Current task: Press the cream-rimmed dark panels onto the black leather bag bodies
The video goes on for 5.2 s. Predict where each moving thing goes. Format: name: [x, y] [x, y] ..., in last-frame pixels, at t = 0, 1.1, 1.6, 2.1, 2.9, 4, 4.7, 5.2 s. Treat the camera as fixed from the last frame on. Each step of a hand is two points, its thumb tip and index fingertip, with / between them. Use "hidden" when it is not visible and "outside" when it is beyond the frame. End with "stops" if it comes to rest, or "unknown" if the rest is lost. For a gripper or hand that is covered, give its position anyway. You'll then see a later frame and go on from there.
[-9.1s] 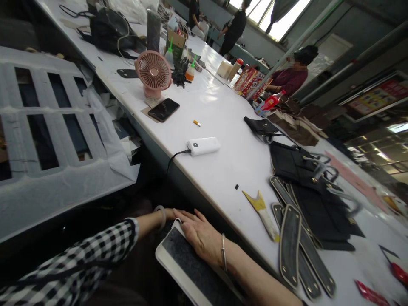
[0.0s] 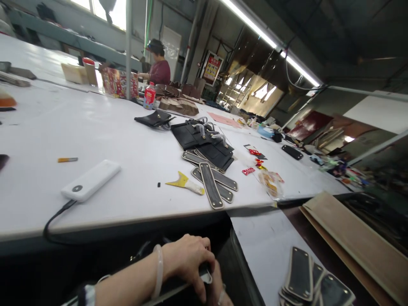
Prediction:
black leather bag body with cream-edged base: [169, 289] [171, 281] [174, 269] [175, 267] [178, 268] [179, 267] [173, 267] [165, 276]
yellow forked scraper tool: [186, 183] hidden hidden [209, 285] [214, 301] [208, 295] [206, 294] [195, 300]
left hand: outside/[212, 276] [234, 262]/[224, 271] [213, 283]/[216, 282] [201, 278]/[215, 276] [206, 276]/[223, 267] [204, 270]/[225, 264] [206, 260]/[227, 251] [211, 255]/[219, 240]

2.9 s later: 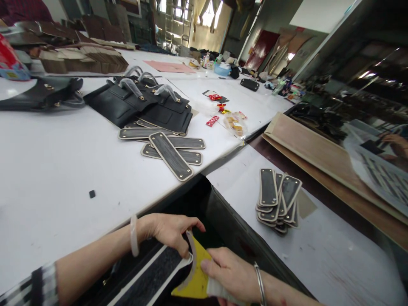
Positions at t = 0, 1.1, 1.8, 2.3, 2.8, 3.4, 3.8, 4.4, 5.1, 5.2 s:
black leather bag body with cream-edged base: [150, 279] [154, 274] [143, 283] outside outside [142, 294] [147, 292] outside outside outside
yellow forked scraper tool: [201, 279] [192, 280] [188, 284] [178, 299] [206, 260] [178, 222] [170, 220] [209, 224] [187, 226] [187, 226]
left hand: [185, 266]/[205, 233] [183, 258]/[206, 230] [183, 247]/[206, 217] [183, 245]/[193, 214] [187, 255]/[189, 224] [175, 235]/[184, 227] [174, 235]/[184, 241] [173, 244]/[179, 237] [169, 242]/[178, 217] [170, 242]/[180, 225]
right hand: [203, 263]/[204, 277] [189, 264]/[186, 283] [187, 261]/[183, 285] [181, 276]/[169, 303] [202, 248]/[188, 248] [169, 221]/[166, 235] [172, 233]/[170, 242] [199, 221]/[211, 242] [170, 216]/[184, 214] [169, 218]/[183, 215]

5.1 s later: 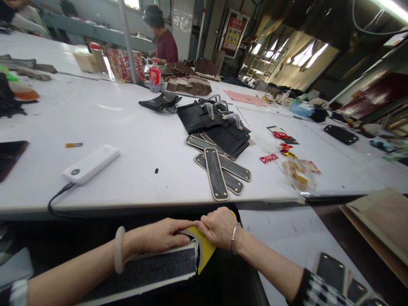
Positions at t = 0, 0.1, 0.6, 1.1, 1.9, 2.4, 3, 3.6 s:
black leather bag body with cream-edged base: [147, 274] [148, 273] [146, 277] [143, 278] [129, 279] [116, 287] [105, 282] [103, 283]
yellow forked scraper tool: [205, 242] [206, 242] [207, 247] [204, 254] [180, 244] [123, 247] [106, 246] [106, 248]
left hand: [190, 243]/[202, 228] [190, 243]/[201, 236] [192, 244]/[197, 245] [192, 245]/[195, 251] [67, 262]/[103, 249] [62, 279]/[96, 255] [64, 278]/[77, 246] [72, 278]/[85, 251]
right hand: [196, 222]/[206, 230] [195, 222]/[206, 230] [194, 224]/[206, 233] [196, 228]/[206, 241] [170, 225]/[181, 232] [108, 229]/[129, 233] [73, 246]/[105, 234] [71, 253]/[103, 236]

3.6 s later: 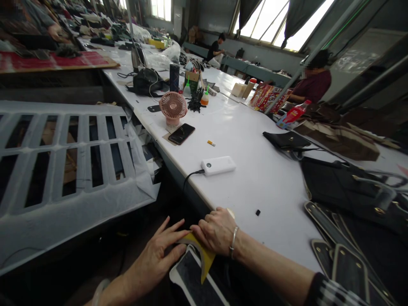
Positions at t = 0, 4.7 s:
black leather bag body with cream-edged base: [198, 282] outside
left hand: [186, 248]/[194, 232] [211, 236]/[216, 257]

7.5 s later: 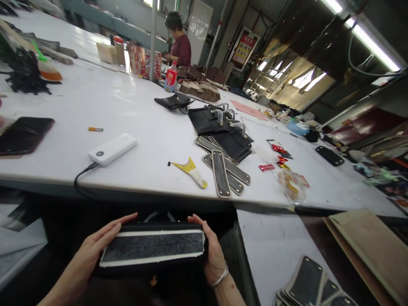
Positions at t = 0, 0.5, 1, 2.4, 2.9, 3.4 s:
black leather bag body with cream-edged base: [153, 248] [154, 245] [166, 242] [159, 233] stops
cream-rimmed dark panel with studs: [306, 281] [306, 281] hidden [309, 284] [313, 281] [271, 210]
left hand: [121, 223]/[133, 216] [115, 224]/[125, 215] [117, 241]/[124, 209] unknown
right hand: [205, 221]/[193, 216] [204, 227]/[199, 216] [192, 240]/[201, 215] [298, 304]/[306, 300] [306, 279]/[310, 282] [330, 238]/[323, 232]

